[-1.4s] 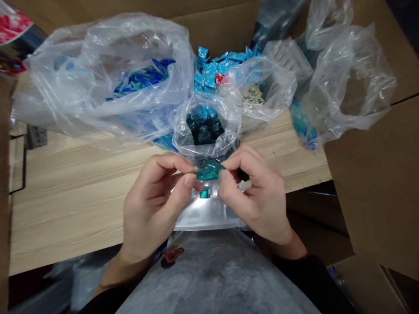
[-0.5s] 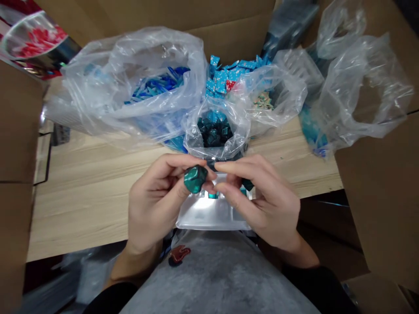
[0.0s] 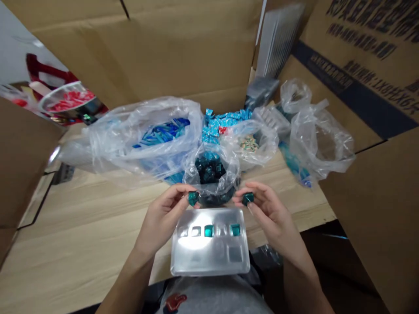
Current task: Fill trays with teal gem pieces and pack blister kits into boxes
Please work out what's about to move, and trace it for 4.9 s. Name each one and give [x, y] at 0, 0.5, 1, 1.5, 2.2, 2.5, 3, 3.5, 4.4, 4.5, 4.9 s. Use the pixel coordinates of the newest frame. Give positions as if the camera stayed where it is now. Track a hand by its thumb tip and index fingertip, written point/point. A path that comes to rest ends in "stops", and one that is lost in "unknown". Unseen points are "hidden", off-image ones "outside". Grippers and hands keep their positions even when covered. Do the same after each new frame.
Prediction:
teal gem piece: [248, 199] [278, 191] [268, 199] [233, 212] [221, 230] [219, 216] [221, 228] [217, 229] [220, 231] stops
teal gem piece: hidden hidden hidden hidden hidden hidden hidden hidden [215, 165] [219, 175] [236, 181]
left hand: [193, 194]/[197, 193] [222, 187]/[226, 186] [246, 194]/[253, 190] [224, 224]/[236, 207] [227, 239]/[219, 219] [223, 224]/[215, 205] [199, 210]/[203, 201] [211, 169]/[214, 164] [212, 170]/[215, 160] [217, 180]/[218, 170] [218, 179]/[222, 174]
right hand: [249, 201]/[245, 186] [275, 197]/[280, 187] [269, 206]/[270, 195] [234, 218]/[233, 211] [226, 222]/[225, 225] [229, 219]/[224, 206] [225, 235]/[221, 226] [219, 233]/[213, 228] [238, 186]/[234, 176] [229, 185]/[225, 170] [239, 181]/[236, 175]

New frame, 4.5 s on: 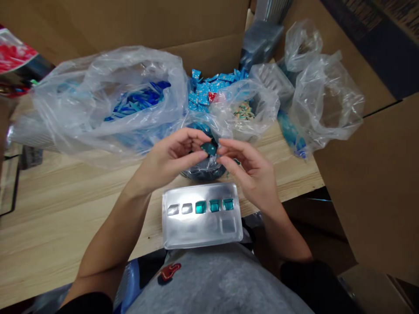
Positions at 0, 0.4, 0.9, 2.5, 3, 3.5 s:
teal gem piece: [210, 147] [231, 153] [251, 155] hidden hidden hidden
left hand: [208, 153]/[208, 141] [210, 153]/[215, 147] [206, 154]/[207, 148] [208, 158]/[206, 157] unknown
right hand: [222, 158]/[217, 140] [234, 153]/[231, 146] [253, 155]/[252, 149] [258, 195]/[254, 189] [273, 312]/[260, 309] [267, 294]/[291, 283]

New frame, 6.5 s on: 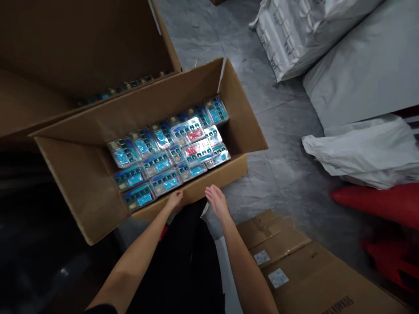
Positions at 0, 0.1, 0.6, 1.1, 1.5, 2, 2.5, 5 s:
stack of clear blister kits with red packet: [197, 152] [197, 152] [196, 150] [207, 150] [223, 140] [226, 141] [228, 138] [222, 140]
right hand: [212, 185]/[210, 186] [206, 169]/[205, 171] [206, 159]/[205, 160] [210, 159]/[214, 159] [218, 150]/[228, 148] [219, 149]/[230, 141] [224, 149]/[232, 140] [225, 153]/[230, 142]

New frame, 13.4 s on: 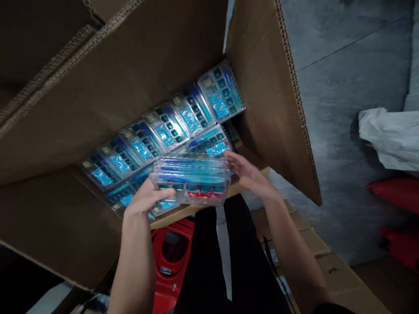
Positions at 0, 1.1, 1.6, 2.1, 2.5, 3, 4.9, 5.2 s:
stack of clear blister kits with red packet: [191, 179] [203, 187] [196, 191] [204, 188] [252, 151] [239, 133] hidden [231, 133]
left hand: [177, 189]/[176, 171] [194, 192]/[197, 182] [187, 201]/[186, 201] [194, 192]/[198, 190] [205, 185]/[209, 174] [203, 186]/[206, 177] [197, 190]/[203, 185] [199, 191]/[204, 186]
right hand: [240, 181]/[221, 152] [208, 197]/[214, 167] [199, 217]/[210, 178] [208, 206]/[220, 172] [248, 167]/[264, 145] [236, 145]/[245, 130] unknown

